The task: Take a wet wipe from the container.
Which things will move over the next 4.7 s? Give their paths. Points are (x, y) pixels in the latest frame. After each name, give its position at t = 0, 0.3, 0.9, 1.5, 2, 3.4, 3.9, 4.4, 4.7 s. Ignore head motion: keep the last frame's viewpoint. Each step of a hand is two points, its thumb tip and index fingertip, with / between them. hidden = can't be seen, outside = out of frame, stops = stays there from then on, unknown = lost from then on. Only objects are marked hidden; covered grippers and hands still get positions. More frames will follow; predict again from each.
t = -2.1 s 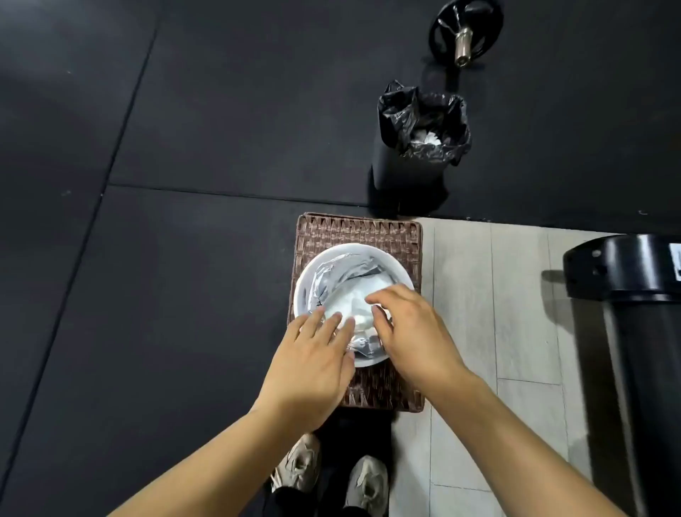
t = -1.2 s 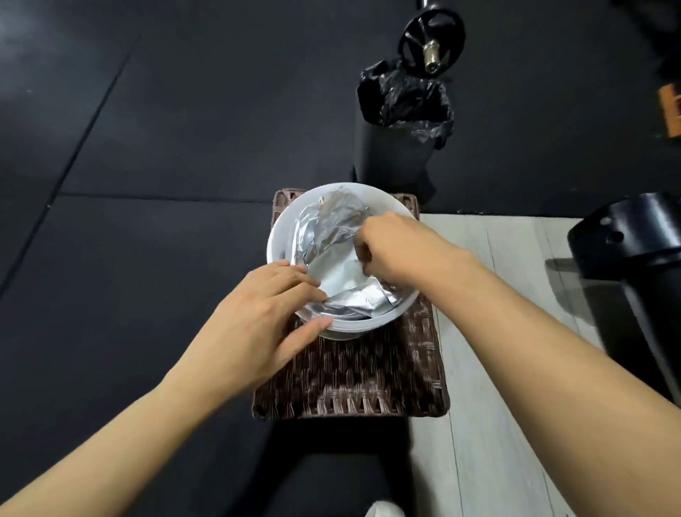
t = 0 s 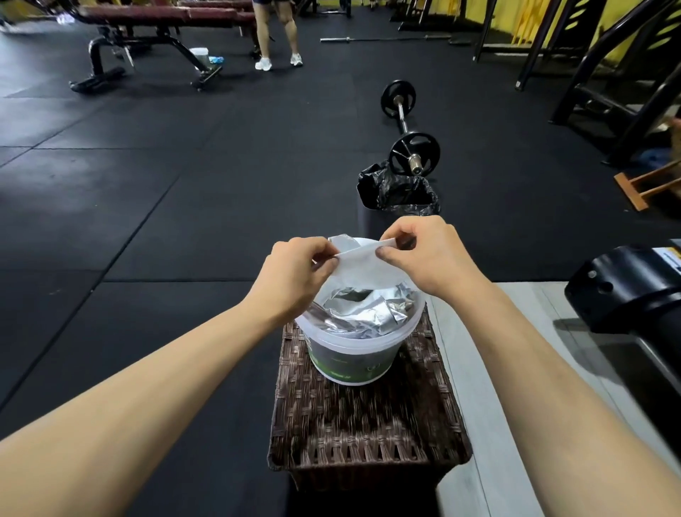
white wet wipe: (360, 267) (363, 270) (344, 269) (314, 287) (315, 286) (353, 250) (348, 251) (356, 264) (358, 255)
left hand: (333, 259)/(337, 260) (343, 270)/(331, 277) (339, 246)/(327, 255) (307, 272)/(310, 265) (310, 272)/(312, 265) (281, 254)/(301, 240) (281, 253)/(310, 238) (356, 233)/(338, 223) (349, 218)/(345, 221)
right hand: (380, 247)/(380, 246) (380, 246)/(386, 254) (352, 230)/(384, 260) (383, 298)/(369, 308) (370, 303)/(384, 296) (394, 184)/(391, 196) (374, 186)/(370, 196) (369, 208)/(366, 215) (361, 205)/(363, 203)

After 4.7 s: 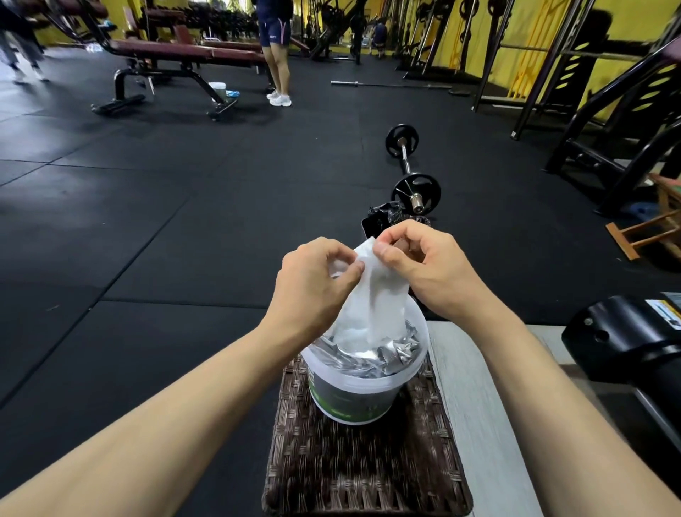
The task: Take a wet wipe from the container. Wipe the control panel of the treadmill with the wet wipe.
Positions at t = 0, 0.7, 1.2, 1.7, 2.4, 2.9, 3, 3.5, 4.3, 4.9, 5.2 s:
white wet wipe: (371, 298) (390, 279) (347, 290) (344, 290) (353, 294) (344, 301) (337, 302) (340, 282) (396, 310) outside hidden
left hand: (363, 261)/(359, 263) (327, 271)/(327, 260) (354, 259)/(356, 263) (333, 286)/(349, 275) (301, 302)/(323, 290) (333, 293)/(326, 281) (316, 286)/(329, 289) (316, 286)/(329, 284) (349, 380)/(343, 351) outside unknown
right hand: (375, 250)/(377, 248) (409, 229)/(408, 243) (358, 259)/(357, 272) (353, 255)/(361, 281) (389, 267)/(379, 272) (354, 270)/(346, 260) (336, 279)/(329, 272) (358, 289)/(337, 275) (416, 332)/(405, 310) outside unknown

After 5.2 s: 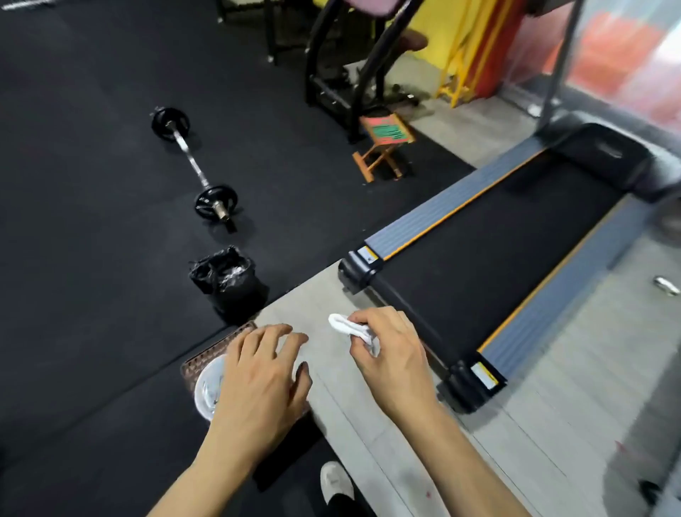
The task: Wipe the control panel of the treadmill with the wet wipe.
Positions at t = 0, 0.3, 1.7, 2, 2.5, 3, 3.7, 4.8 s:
white wet wipe: (350, 327) (525, 379) outside outside outside outside outside outside
left hand: (300, 368)/(300, 346) (447, 409)/(445, 375) outside outside outside outside outside outside
right hand: (359, 342)/(349, 325) (530, 397)/(522, 373) outside outside outside outside outside outside

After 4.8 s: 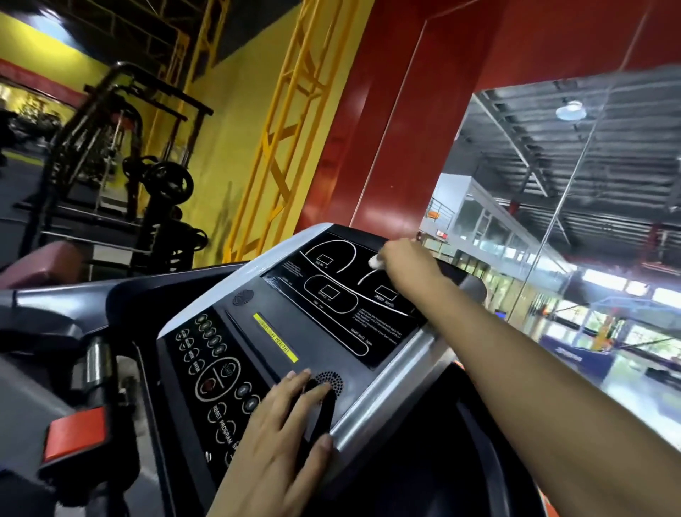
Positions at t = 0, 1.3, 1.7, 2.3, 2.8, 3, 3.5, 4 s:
white wet wipe: (377, 261) (393, 260) (338, 311) (335, 338) (347, 361) (428, 298) (427, 307) (407, 264)
left hand: (328, 434)/(331, 384) (326, 451)/(330, 395) (324, 453)/(328, 394) (325, 454)/(328, 392) (326, 451)/(328, 389) (325, 450)/(328, 389) (326, 452)/(330, 393) (325, 411)/(332, 364)
right hand: (386, 266)/(382, 270) (410, 268)/(402, 272) (358, 313)/(340, 312) (356, 336)/(334, 332) (369, 369)/(343, 359) (442, 297)/(448, 306) (453, 313)/(439, 310) (428, 270)/(425, 271)

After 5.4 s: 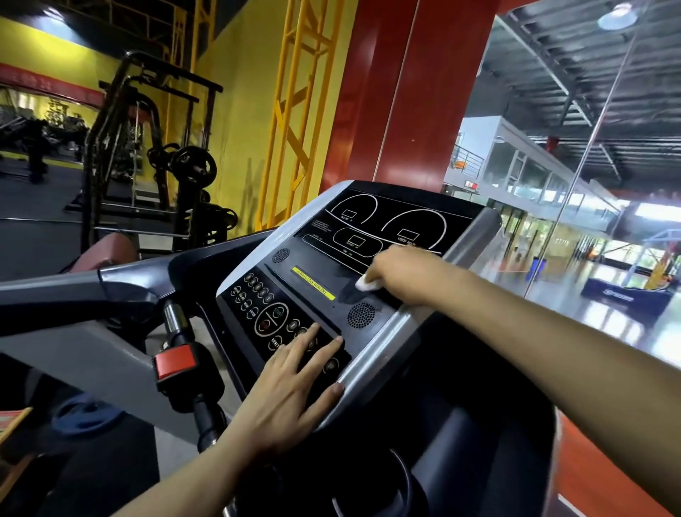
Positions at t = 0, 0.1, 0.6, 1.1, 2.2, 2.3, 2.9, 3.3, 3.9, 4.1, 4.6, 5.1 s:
white wet wipe: (367, 282) (397, 260) (423, 266) (401, 288) (322, 285) (316, 290) (354, 327) (351, 319) (358, 345) (422, 268) (406, 281) (383, 312)
left hand: (340, 382)/(340, 336) (337, 385)/(339, 337) (349, 403)/(352, 350) (338, 409)/(342, 355) (337, 414)/(330, 353) (336, 413)/(330, 352) (334, 415)/(328, 355) (334, 415)/(327, 356) (332, 421)/(329, 360) (332, 419)/(330, 359) (344, 405)/(344, 354) (346, 400)/(346, 355)
right hand: (387, 283)/(388, 282) (419, 261)/(407, 270) (441, 266)/(431, 270) (421, 295)/(413, 302) (330, 297)/(331, 308) (327, 291)/(324, 298) (367, 329)/(342, 329) (369, 343)/(361, 345) (366, 364)/(352, 362) (425, 278)/(420, 277) (415, 297)/(402, 295) (379, 344)/(378, 347)

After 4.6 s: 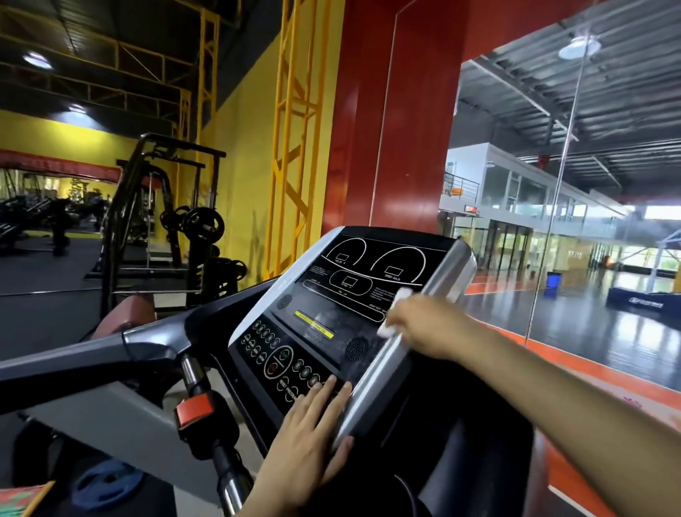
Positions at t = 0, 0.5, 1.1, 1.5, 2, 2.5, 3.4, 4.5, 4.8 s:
white wet wipe: (393, 314) (374, 344) (391, 324) (452, 250) (423, 285) (360, 311) (289, 337) (299, 343) (335, 336)
left hand: (348, 435)/(345, 387) (349, 430)/(347, 388) (371, 400)/(371, 356) (374, 398)/(375, 356) (369, 405)/(367, 365) (322, 444)/(318, 404) (295, 444)/(304, 402) (295, 446)/(305, 407) (318, 430)/(318, 387)
right hand: (402, 328)/(391, 327) (373, 374)/(373, 376) (402, 345)/(389, 349) (471, 266)/(452, 252) (428, 309)/(413, 310) (379, 340)/(364, 338) (296, 337)/(291, 333) (307, 343)/(295, 340) (358, 329)/(340, 326)

